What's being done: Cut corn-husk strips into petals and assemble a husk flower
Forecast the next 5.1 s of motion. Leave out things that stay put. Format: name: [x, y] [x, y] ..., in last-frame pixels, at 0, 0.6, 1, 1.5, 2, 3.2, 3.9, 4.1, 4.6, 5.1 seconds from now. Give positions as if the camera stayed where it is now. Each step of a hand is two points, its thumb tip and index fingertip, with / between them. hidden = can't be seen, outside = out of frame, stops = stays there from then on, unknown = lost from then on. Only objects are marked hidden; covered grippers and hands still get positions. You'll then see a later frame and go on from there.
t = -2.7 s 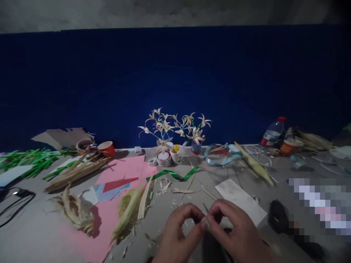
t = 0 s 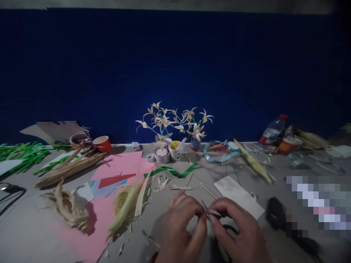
small pale husk petal: [212, 213] [219, 208] [218, 206] [210, 217] [208, 218] [221, 203] [204, 215] [205, 218] [207, 216] [209, 214]
left hand: [201, 214]/[206, 223] [197, 221]/[203, 230] [198, 225]/[203, 234] [198, 225]/[203, 234] [198, 223]/[203, 233] [191, 221]/[195, 231] [198, 218]/[201, 225] [195, 219]/[199, 228] [197, 218]/[204, 222] [202, 218]/[208, 216]
right hand: [215, 214]/[213, 218] [224, 210]/[221, 208] [224, 207]/[222, 214] [220, 212]/[219, 219] [213, 216]/[213, 226] [221, 206]/[221, 211] [209, 214]/[209, 225] [211, 216]/[211, 226] [213, 216]/[214, 226] [216, 216]/[216, 225]

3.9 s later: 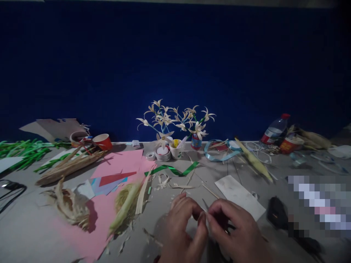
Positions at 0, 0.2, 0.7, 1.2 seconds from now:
left hand: [199, 217]/[202, 224] [197, 218]/[201, 227] [199, 217]/[206, 222] [203, 217]/[210, 215]

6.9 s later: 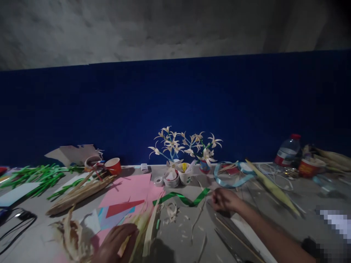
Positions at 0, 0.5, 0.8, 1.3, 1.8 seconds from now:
green corn husk with silk: [135, 234] [135, 234] [135, 234] [136, 232] [129, 240]
left hand: [136, 234]/[138, 230] [143, 232]/[145, 231] unknown

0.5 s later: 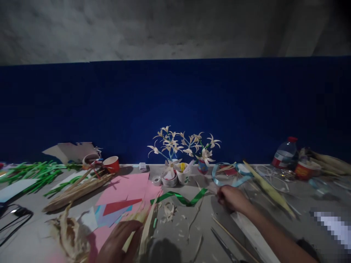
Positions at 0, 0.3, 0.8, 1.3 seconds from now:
green corn husk with silk: [136, 228] [136, 228] [134, 231] [127, 239]

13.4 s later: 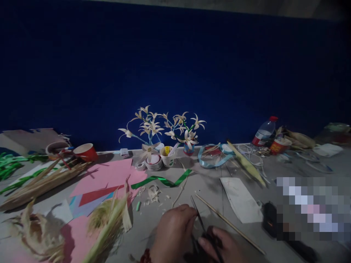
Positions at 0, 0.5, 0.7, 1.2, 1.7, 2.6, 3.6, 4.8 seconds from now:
black-handled scissors: [206, 232] [202, 227] [201, 226] [202, 229] [202, 227] [202, 229] [215, 205] [242, 197]
narrow husk strip: [196, 216] [192, 216] [192, 216] [193, 217] [193, 217] [193, 218] [202, 200] [234, 197]
left hand: [191, 217]/[197, 226] [188, 213]/[193, 223] [188, 214]/[191, 223] [188, 214]/[191, 224] [189, 214]/[192, 225] [190, 215]/[193, 224] [195, 221]/[201, 199] [190, 212]/[198, 208]
right hand: [197, 237]/[207, 246] [193, 223]/[203, 244] [193, 225]/[203, 246] [193, 226]/[204, 245] [193, 224]/[203, 245] [192, 227]/[205, 247] [201, 213]/[206, 210] [232, 200]/[237, 200]

